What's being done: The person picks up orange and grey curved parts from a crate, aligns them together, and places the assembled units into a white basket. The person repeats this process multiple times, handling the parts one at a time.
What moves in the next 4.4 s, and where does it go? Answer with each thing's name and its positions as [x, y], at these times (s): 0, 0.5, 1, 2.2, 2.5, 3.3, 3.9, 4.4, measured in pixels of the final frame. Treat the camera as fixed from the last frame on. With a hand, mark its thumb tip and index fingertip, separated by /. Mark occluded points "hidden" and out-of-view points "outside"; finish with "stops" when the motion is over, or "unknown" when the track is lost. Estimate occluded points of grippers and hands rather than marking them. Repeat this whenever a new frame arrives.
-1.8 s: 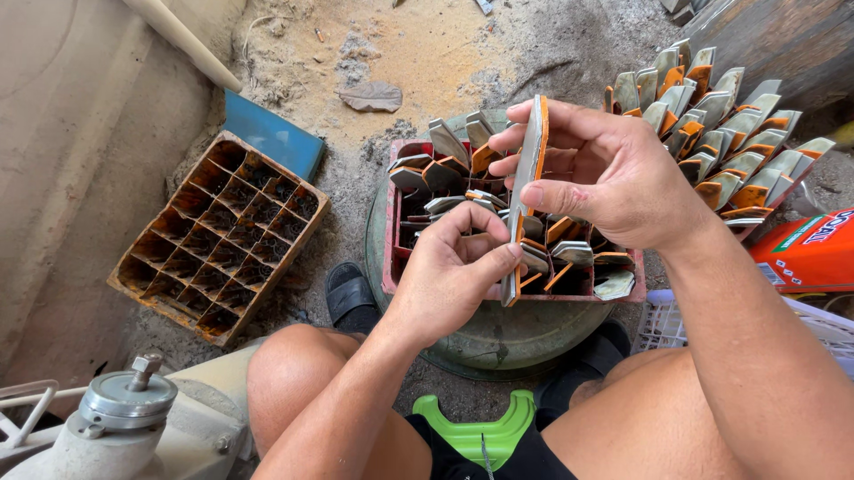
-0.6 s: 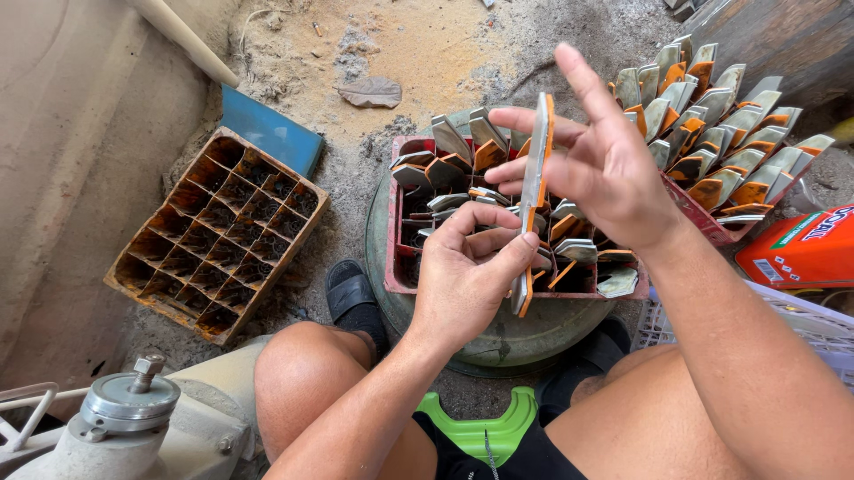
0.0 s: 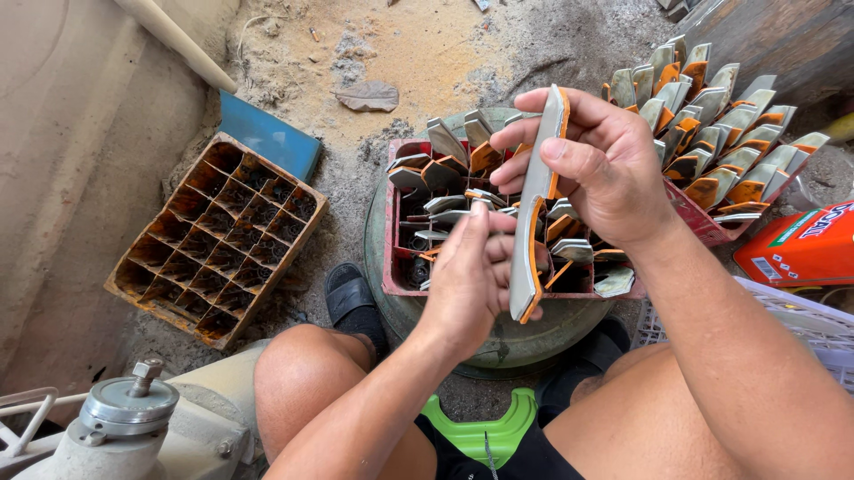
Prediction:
grey and orange curved part stack: [536, 200] [535, 232] [540, 224] [209, 175] [242, 178] [257, 174] [274, 160] [416, 181]
grey curved part: hidden hidden hidden hidden hidden [388, 190] [344, 143] [547, 179]
left hand: [486, 214]/[518, 232] [517, 216]/[539, 272] [503, 214]/[548, 255] [191, 187]/[230, 167] [218, 183]/[257, 168] [246, 177]/[269, 165] [263, 163]/[294, 140] [420, 201]/[444, 190]
right hand: [551, 149]/[520, 105] [573, 80]/[543, 162] [558, 85]/[538, 164] [406, 183]/[400, 168] [405, 184]/[397, 166] [395, 190]/[391, 188] [356, 146]/[358, 134] [500, 131]/[508, 82]

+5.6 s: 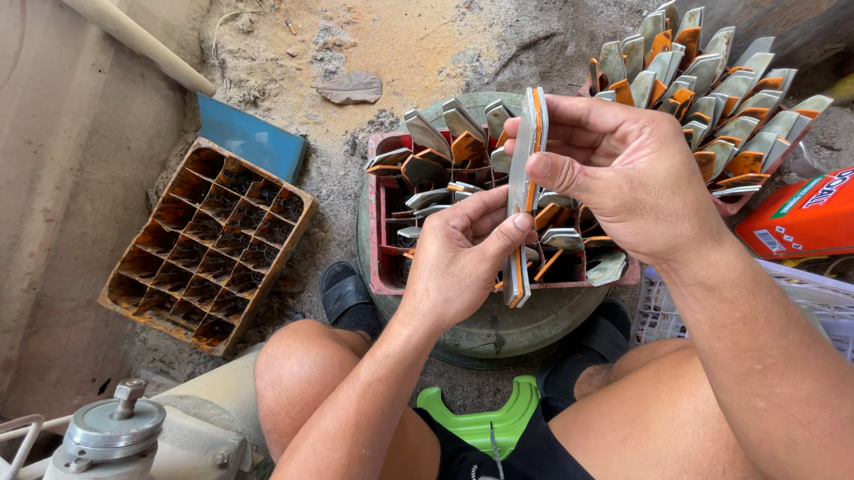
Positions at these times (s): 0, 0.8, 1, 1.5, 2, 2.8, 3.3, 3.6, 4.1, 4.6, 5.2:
grey and orange curved part stack: [523, 197] [521, 219] [522, 204] [531, 194] [539, 223] [517, 214] [485, 197] [521, 160] [843, 371] [719, 340] [714, 339]
grey curved part: [536, 197] [529, 219] [534, 204] hidden hidden hidden hidden hidden hidden hidden hidden
left hand: [524, 218]/[524, 188] [526, 224]/[533, 209] [528, 224]/[532, 205] [486, 196]/[537, 228] [514, 215]/[540, 273] [500, 202]/[523, 258] [495, 193]/[506, 247] [523, 206]/[553, 234] [471, 388]/[454, 394] [479, 412]/[462, 413] [482, 417]/[464, 420]
right hand: [533, 165]/[526, 108] [522, 234]/[520, 88] [529, 172]/[512, 117] [551, 141]/[520, 117] [554, 46]/[544, 148] [523, 41]/[523, 149] [530, 149]/[514, 158] [600, 204]/[612, 180] [853, 388]/outside [728, 358]/[750, 354] [722, 356]/[743, 353]

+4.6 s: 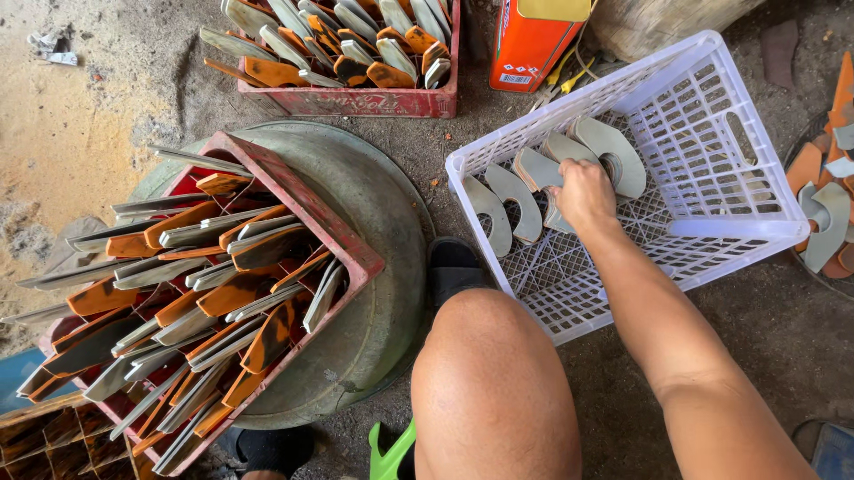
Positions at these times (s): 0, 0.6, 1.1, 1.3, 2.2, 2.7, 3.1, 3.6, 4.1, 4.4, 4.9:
grey and orange curved part stack: [544, 173] [541, 175] [543, 175] [542, 180] [479, 232] hidden hidden hidden hidden hidden hidden
green plastic stool: [390, 451] [390, 451] [390, 451] [390, 451] [417, 422] [432, 406] stops
left hand: [404, 438]/[396, 450] [412, 437]/[403, 451] [416, 441]/[407, 457] [419, 443]/[410, 459] outside outside outside outside outside outside outside
right hand: [552, 193]/[563, 173] [548, 195]/[559, 176] [548, 197]/[566, 175] [551, 195]/[570, 173] [417, 44]/[429, 36] outside outside [28, 465]/outside [22, 451]/outside [25, 445]/outside [20, 446]/outside

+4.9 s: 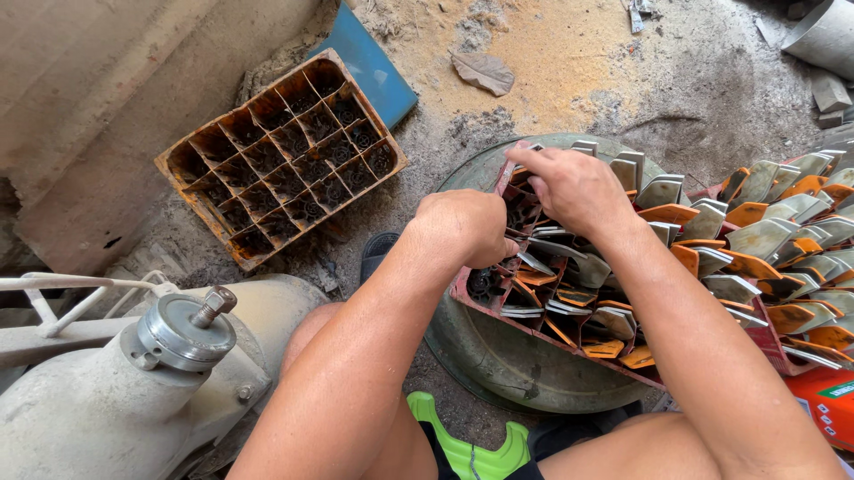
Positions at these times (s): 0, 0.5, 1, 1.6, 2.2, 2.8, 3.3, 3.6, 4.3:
grey and orange curved part stack: hidden hidden [516, 164] [556, 121] [771, 257] [771, 294] [775, 302] [788, 299] [790, 297]
left hand: [515, 255]/[485, 235] [492, 211]/[472, 187] [463, 209]/[453, 195] [476, 161]/[463, 156] [711, 306]/[697, 265] [748, 324]/[728, 313] [764, 350]/[742, 309] [760, 352]/[732, 309] [754, 352]/[735, 314]
right hand: [537, 181]/[520, 159] [531, 187]/[509, 168] [524, 171]/[509, 157] [574, 119]/[561, 100] [798, 277]/[806, 187] [763, 303]/outside [777, 307]/outside [815, 332]/outside outside/[827, 216]

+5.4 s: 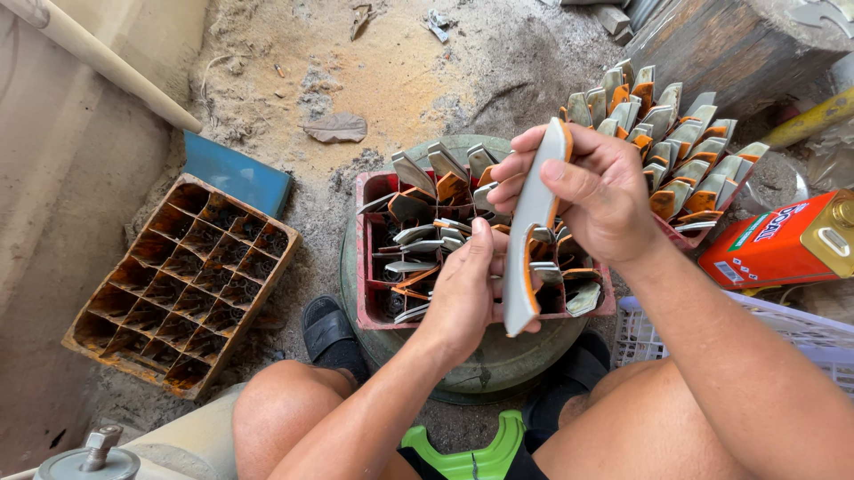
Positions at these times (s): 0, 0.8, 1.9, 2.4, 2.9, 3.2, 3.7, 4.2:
grey and orange curved part stack: [531, 224] [515, 234] [222, 211] [222, 212] [375, 216] [475, 234] [540, 243] [540, 245]
grey curved part: hidden hidden hidden hidden [513, 200] [548, 229] [551, 246] [550, 245]
left hand: [484, 226]/[521, 261] [486, 228]/[515, 276] [214, 224]/[242, 180] [209, 222]/[237, 174] [375, 224]/[393, 198] [477, 242]/[488, 225] [533, 251]/[540, 232] [535, 254]/[544, 234]
right hand: [546, 172]/[516, 148] [540, 90]/[519, 175] [368, 202]/[365, 194] [333, 211]/[337, 209] [463, 154]/[484, 86] [530, 196]/[544, 115] [556, 212]/[531, 162] [553, 211]/[526, 167]

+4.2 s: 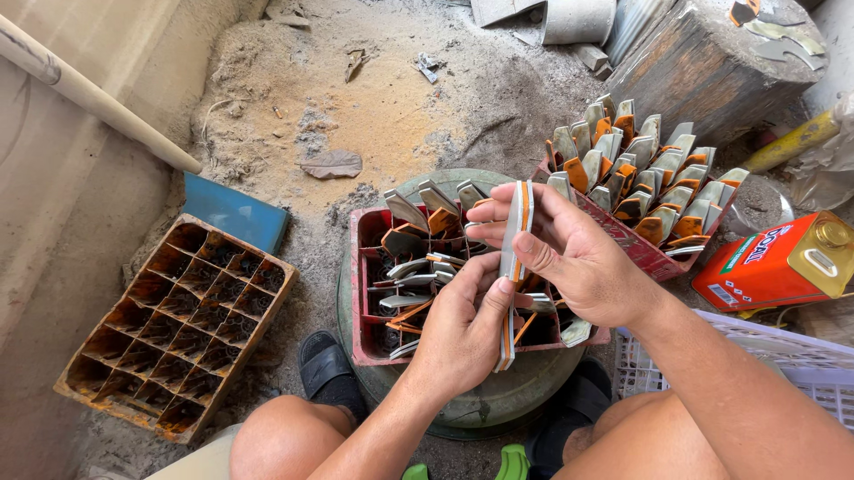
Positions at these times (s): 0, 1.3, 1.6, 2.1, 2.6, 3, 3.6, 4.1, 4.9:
grey and orange curved part stack: [512, 271] [511, 269] [511, 278] [507, 273] [512, 274] [522, 284] [489, 268] [554, 251] [745, 409]
left hand: [508, 279]/[518, 258] [515, 293]/[521, 276] [515, 294]/[525, 297] [513, 296]/[522, 288] [484, 267]/[524, 313] [495, 278]/[524, 330] [461, 261]/[495, 310] [518, 299]/[531, 330] [423, 397]/[406, 395]
right hand: [519, 239]/[495, 196] [512, 218]/[491, 185] [498, 276]/[495, 177] [508, 235]/[481, 209] [559, 205]/[502, 224] [497, 156]/[513, 223] [535, 133]/[483, 191] [569, 269]/[571, 241] [741, 418]/[769, 412]

